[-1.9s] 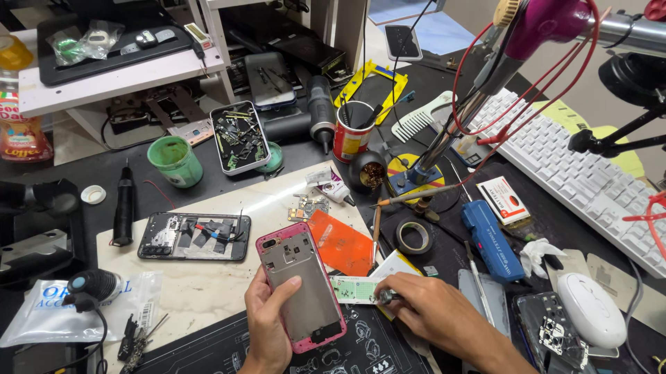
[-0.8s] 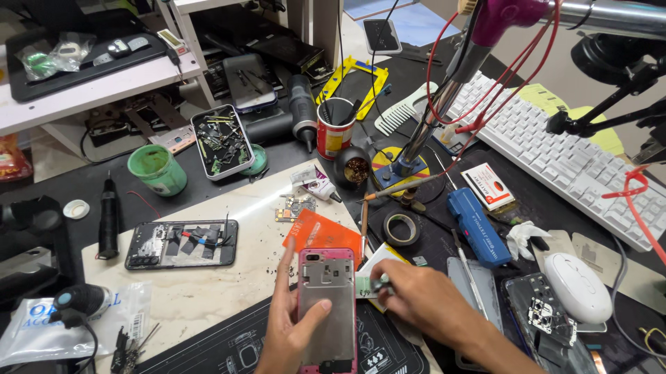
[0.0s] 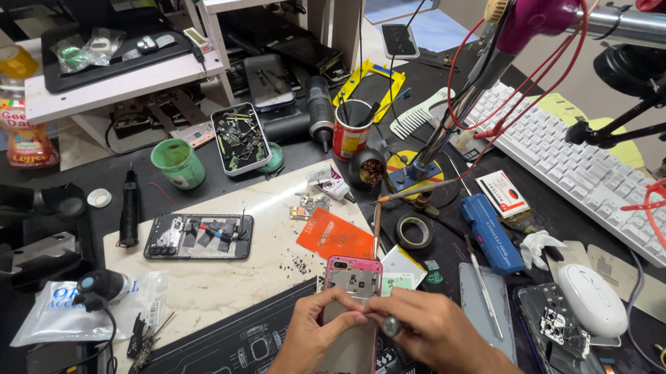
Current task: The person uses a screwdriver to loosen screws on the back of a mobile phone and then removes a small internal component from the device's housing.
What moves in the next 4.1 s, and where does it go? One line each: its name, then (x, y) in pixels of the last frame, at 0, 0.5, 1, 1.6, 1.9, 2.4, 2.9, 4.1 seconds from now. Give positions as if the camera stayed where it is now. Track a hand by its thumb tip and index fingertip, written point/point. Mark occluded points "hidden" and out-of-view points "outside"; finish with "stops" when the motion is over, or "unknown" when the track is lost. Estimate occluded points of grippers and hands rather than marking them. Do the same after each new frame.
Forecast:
black precision screwdriver with silver cap: (384, 322) (407, 280) (404, 300) (402, 300) (401, 297) (391, 287) (391, 287) (403, 291)
right hand: (380, 324)/(371, 305) (418, 302)/(406, 280) (405, 314)/(400, 290) (400, 315)/(397, 291) (400, 315)/(396, 291) (395, 310)/(384, 280) (392, 309)/(390, 285) (394, 308)/(396, 284)

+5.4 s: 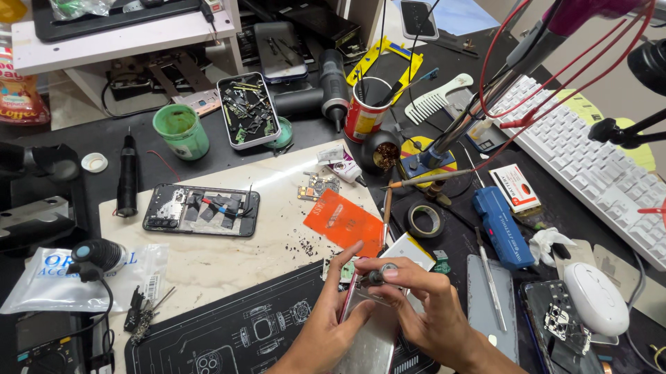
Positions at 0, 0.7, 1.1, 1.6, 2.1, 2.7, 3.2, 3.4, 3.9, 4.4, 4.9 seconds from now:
pink phone with exposed metal back: (366, 326) (371, 325) (372, 324) (374, 323) (370, 322) (341, 295) (350, 305) (358, 309) (361, 312) stops
black precision screwdriver with silver cap: (375, 276) (383, 276) (381, 280) (387, 281) (376, 282) (410, 250) (428, 244) (422, 259) (414, 277) (413, 285) (410, 289)
left hand: (374, 305)/(358, 245) (376, 311)/(361, 251) (376, 313)/(359, 253) (376, 313)/(360, 254) (372, 307)/(357, 248) (333, 269)/(342, 255) (360, 287)/(363, 271) (373, 299)/(375, 285) (372, 302)/(374, 301) (379, 310)/(375, 308) (377, 312)/(375, 311)
right hand: (380, 293)/(393, 273) (376, 291)/(387, 269) (379, 296)/(390, 278) (372, 309)/(396, 287) (384, 296)/(389, 278) (422, 245)/(432, 229) (448, 243)/(465, 225) (443, 255)/(460, 235) (420, 285)/(448, 262) (421, 293)/(438, 274) (417, 300)/(431, 279)

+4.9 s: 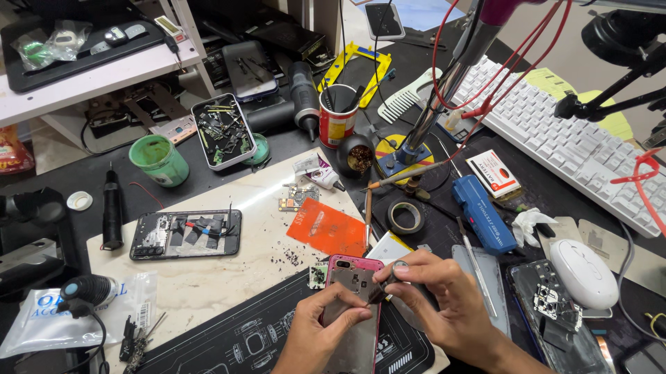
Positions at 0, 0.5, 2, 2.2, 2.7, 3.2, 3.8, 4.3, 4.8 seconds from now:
pink phone with exposed metal back: (352, 317) (346, 314) (343, 311) (344, 312) (344, 311) (340, 307) (323, 299) (328, 303) (332, 304)
black precision screwdriver with silver cap: (385, 286) (390, 276) (388, 275) (393, 277) (387, 276) (385, 275) (380, 259) (376, 260) (387, 253)
left hand: (364, 313)/(362, 312) (356, 303)/(351, 269) (353, 298)/(348, 271) (353, 298)/(350, 270) (353, 298)/(350, 270) (348, 293)/(346, 269) (322, 276)/(326, 270) (327, 277)/(335, 273) (339, 284)/(344, 275)
right hand: (394, 296)/(402, 274) (402, 285)/(408, 270) (384, 292)/(396, 274) (380, 294)/(405, 275) (380, 286)/(397, 267) (384, 284)/(397, 265) (390, 260)/(395, 243) (385, 261)/(390, 244) (406, 252)/(420, 231)

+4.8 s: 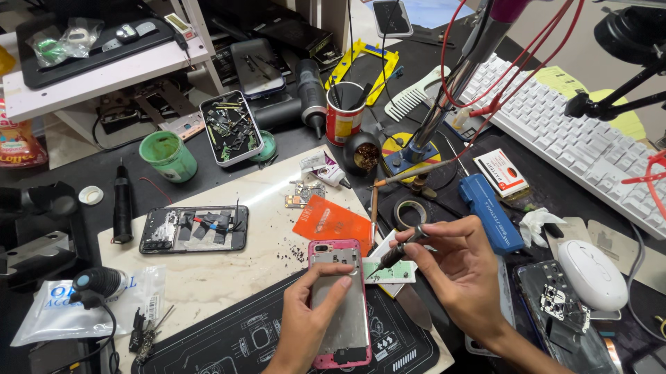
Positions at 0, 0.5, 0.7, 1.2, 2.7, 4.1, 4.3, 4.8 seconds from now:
pink phone with exposed metal back: (339, 303) (347, 309) (348, 310) (350, 310) (380, 238) (375, 242) stops
black precision screwdriver with silver cap: (395, 252) (394, 263) (395, 266) (396, 266) (453, 264) (417, 268) (419, 267) (410, 271)
left hand: (347, 283)/(352, 274) (358, 293)/(364, 290) (355, 292)/(364, 289) (353, 290)/(361, 295) (405, 262)/(377, 201) (397, 264)/(359, 201) (395, 262)/(355, 201) (391, 264)/(347, 204)
right hand: (415, 252)/(428, 231) (409, 268)/(426, 246) (410, 271)/(427, 248) (410, 272)/(429, 250) (464, 280)/(483, 264) (423, 275)/(435, 258) (423, 280)/(436, 264) (419, 278)/(427, 265)

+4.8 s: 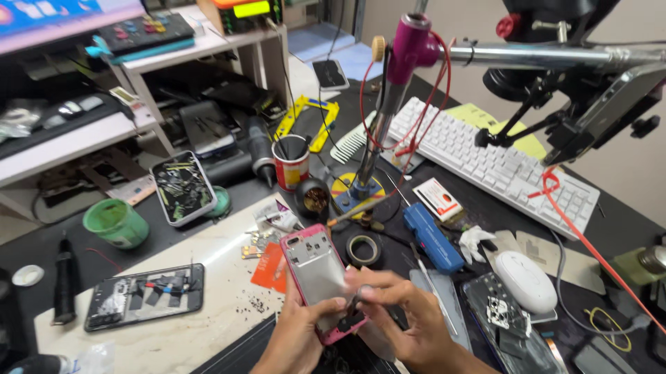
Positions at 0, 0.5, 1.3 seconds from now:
pink phone with exposed metal back: (324, 283) (324, 272) (382, 341)
black precision screwdriver with silver cap: (356, 303) (399, 266) hidden
left hand: (342, 300)/(301, 247) (346, 300)/(341, 254) outside/(400, 352)
right hand: (366, 309)/(369, 295) (417, 265)/(430, 251) (505, 275)/(514, 246)

